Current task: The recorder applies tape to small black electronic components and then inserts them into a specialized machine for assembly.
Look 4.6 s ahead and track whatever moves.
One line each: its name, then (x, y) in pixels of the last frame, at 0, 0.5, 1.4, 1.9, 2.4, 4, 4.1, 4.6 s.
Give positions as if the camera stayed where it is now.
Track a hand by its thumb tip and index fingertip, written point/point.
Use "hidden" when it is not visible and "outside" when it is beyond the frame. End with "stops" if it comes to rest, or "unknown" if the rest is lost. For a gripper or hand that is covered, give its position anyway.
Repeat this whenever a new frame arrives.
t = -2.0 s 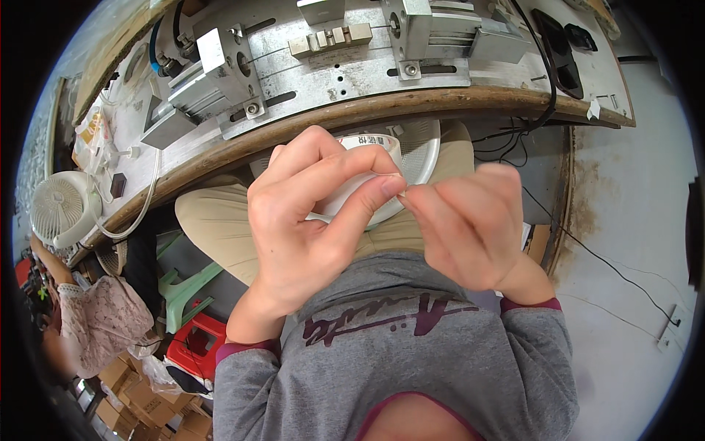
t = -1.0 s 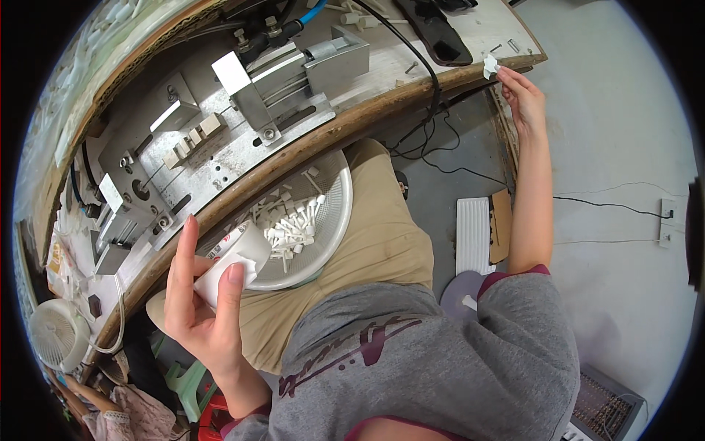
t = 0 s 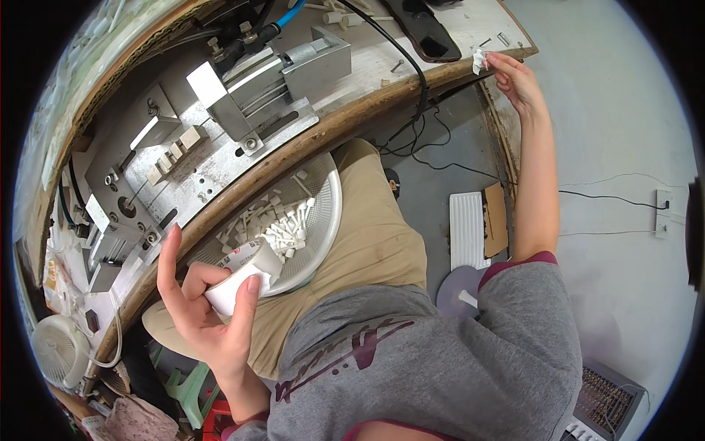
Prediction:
white tape roll: (242, 277) (248, 273) (257, 271) (258, 276) (258, 278) (273, 293) (269, 293) (264, 309)
left hand: (250, 275)/(170, 227) (257, 275)/(179, 226) (267, 274)/(201, 221) (267, 279)/(204, 225) (266, 282)/(204, 228) (289, 279)/(289, 267) (288, 281)/(288, 268) (295, 291)/(286, 270)
right hand: (491, 59)/(485, 54) (487, 61)/(484, 60) (502, 62)/(498, 63) (508, 79)/(497, 74) (505, 85)/(497, 82) (342, 291)/(310, 268) (342, 289)/(309, 266) (335, 290)/(299, 278)

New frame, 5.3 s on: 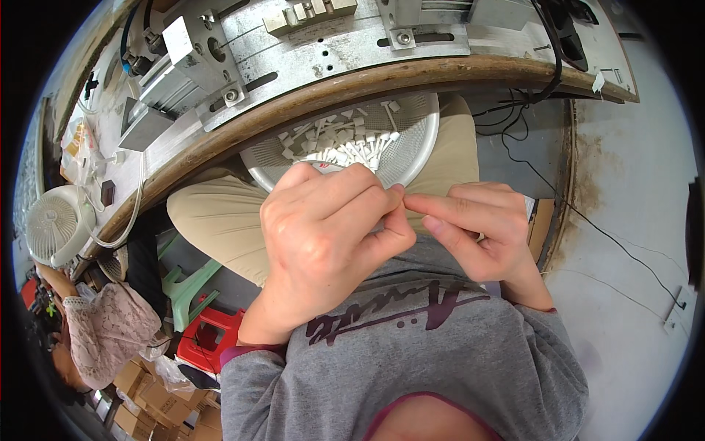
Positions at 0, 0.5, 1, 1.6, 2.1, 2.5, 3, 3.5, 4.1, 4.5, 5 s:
white tape roll: (353, 220) (348, 224) (361, 241) (356, 201) (391, 159) (376, 149) (367, 170) (348, 177) (339, 168) (332, 161) (330, 148)
white tape piece: hidden hidden hidden hidden hidden hidden hidden hidden (430, 174) (447, 174) (428, 172)
left hand: (384, 202)/(381, 206) (373, 196)/(373, 185) (387, 200)/(388, 198) (339, 166)/(329, 142) (403, 208)/(386, 159) (401, 210)/(386, 161) (389, 187)/(387, 152) (370, 188)/(380, 172) (370, 168)/(386, 154) (367, 172)/(390, 142) (366, 183)/(377, 136)
right hand: (431, 222)/(411, 196) (440, 223)/(416, 186) (405, 207)/(403, 179) (526, 141)/(532, 137) (460, 188)/(468, 155) (432, 191)/(446, 167) (438, 179)/(454, 155) (422, 188)/(422, 161) (441, 214)/(431, 182) (441, 210)/(437, 180) (440, 202)/(452, 169)

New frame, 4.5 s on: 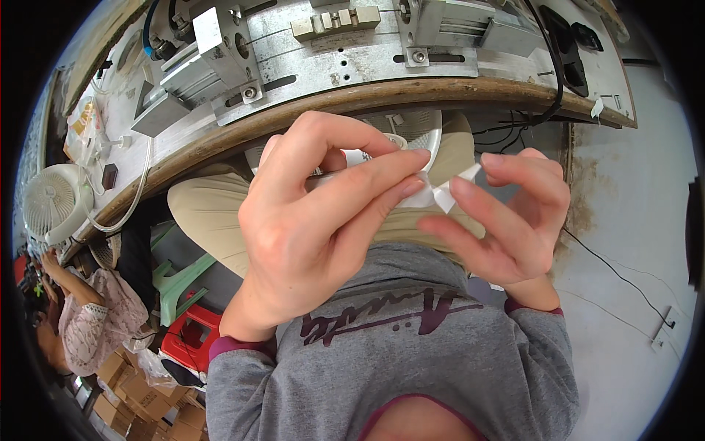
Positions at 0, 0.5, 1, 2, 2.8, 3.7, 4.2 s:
white tape roll: (350, 165) (350, 153) (332, 148) (342, 167) (349, 173) (111, 243) (123, 115)
white tape piece: (454, 186) (438, 184) (443, 187) (432, 176) (426, 211) (404, 173) (408, 173)
left hand: (381, 179)/(407, 153) (378, 189)/(397, 146) (386, 207)/(415, 166) (390, 206)/(344, 120) (384, 179)/(346, 114) (101, 231)/(87, 225) (140, 113)/(123, 94)
right hand: (445, 220)/(446, 191) (444, 212)/(461, 182) (442, 207)/(450, 183) (434, 198)/(438, 159) (425, 219)/(439, 226) (419, 190)/(409, 171) (425, 180)/(415, 164)

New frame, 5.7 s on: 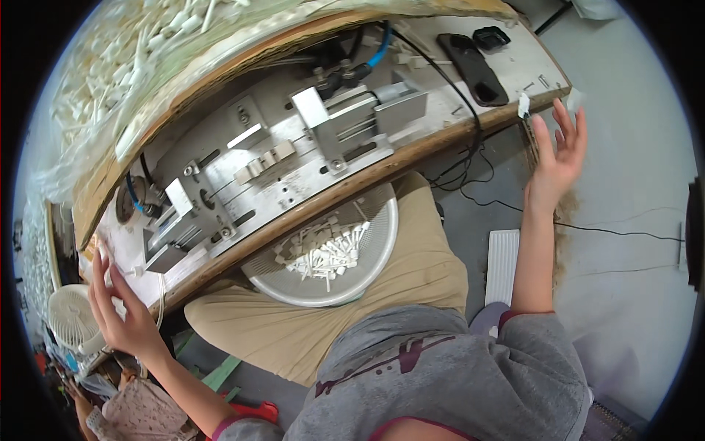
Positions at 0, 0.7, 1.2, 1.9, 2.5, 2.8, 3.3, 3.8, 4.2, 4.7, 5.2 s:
small black electronic component: hidden hidden (399, 238) (388, 246) (387, 247) (349, 253) (315, 264) (266, 293) (317, 309) (309, 281) (261, 256)
white tape piece: (574, 101) (494, 114) (443, 223) (410, 253) (401, 252) (406, 219) (390, 228) (334, 239) (366, 267) (364, 258) (323, 234)
left hand: (114, 268)/(99, 251) (392, 237)/(380, 180) (397, 259)/(393, 213) (388, 267)/(388, 224) (388, 267)/(386, 224) (358, 261)/(341, 227) (368, 245)/(363, 229) (310, 250)/(303, 243) (347, 274)/(348, 268) (352, 260)/(351, 253) (313, 231)/(311, 218)
right hand: (532, 118)/(563, 102) (478, 168)/(502, 115) (460, 234)/(453, 212) (423, 255)/(416, 237) (413, 255)/(410, 241) (424, 233)/(411, 212) (406, 240)/(389, 223) (401, 257)/(402, 211) (392, 269)/(382, 256) (389, 262)/(383, 255) (412, 300)/(395, 289)

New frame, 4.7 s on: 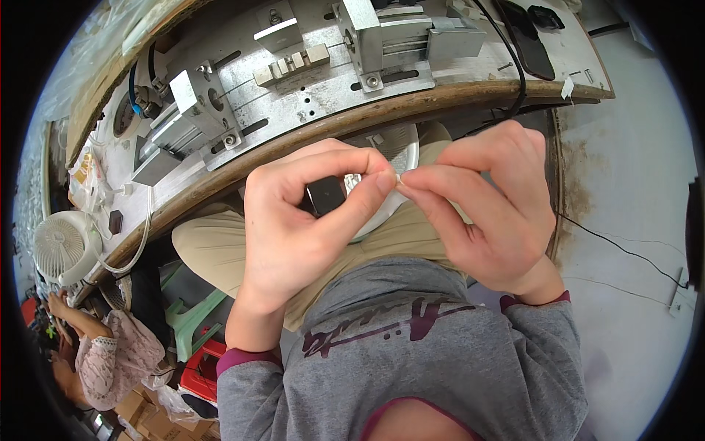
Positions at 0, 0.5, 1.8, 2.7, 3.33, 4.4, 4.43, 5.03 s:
small black electronic component: (324, 196) (272, 156) (298, 187) (357, 190) (375, 198) (370, 173) (371, 176) (377, 191)
white tape piece: (397, 179) (353, 141) (368, 176) (429, 168) (434, 153) (440, 175) (438, 174) (386, 199)
narrow white tape strip: hidden (402, 215) (562, 90) stops
left hand: (381, 178)/(382, 171) (342, 134)/(341, 122) (349, 172)/(347, 156) (412, 179)/(412, 156) (415, 219)/(413, 139) (376, 202)/(368, 144) (377, 202)/(368, 145) (377, 209)/(377, 164)
right hand: (422, 192)/(423, 177) (439, 242)/(428, 221) (569, 86)/(580, 88) (435, 177)/(438, 157) (446, 164)/(455, 158) (442, 186)/(445, 169) (442, 185)/(445, 169) (401, 207)/(416, 195)

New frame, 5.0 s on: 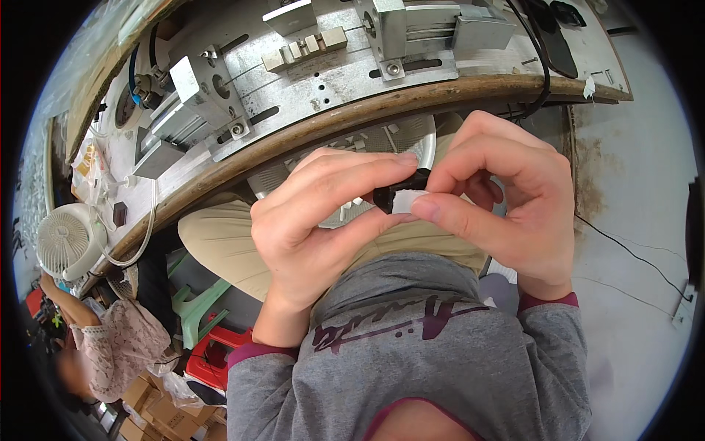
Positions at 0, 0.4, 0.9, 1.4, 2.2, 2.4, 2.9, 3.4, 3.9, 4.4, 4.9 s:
small black electronic component: (399, 191) (397, 191) (405, 189) (409, 187) (416, 181) (419, 191) (406, 190) (405, 182) (413, 184) (397, 184) (395, 192)
white tape piece: (409, 202) (407, 202) (407, 206) (413, 206) (425, 206) (418, 206) (409, 191) (405, 185) (411, 186) (398, 183) (399, 190)
left hand: (396, 209)/(400, 162) (395, 219)/(393, 162) (389, 209)/(399, 171) (383, 208)/(388, 170) (398, 211)/(400, 181) (401, 217)/(392, 186) (394, 210)/(380, 144) (383, 188)/(379, 170) (393, 207)/(390, 168) (394, 209)/(379, 160) (391, 219)/(377, 172)
right hand: (424, 211)/(441, 198) (420, 206)/(439, 198) (423, 203)/(441, 199) (415, 208)/(442, 196) (409, 223)/(445, 171) (408, 223)/(458, 118) (430, 173)/(417, 170) (428, 170)/(403, 152) (424, 163)/(407, 142) (418, 168)/(400, 157) (426, 198)/(417, 169)

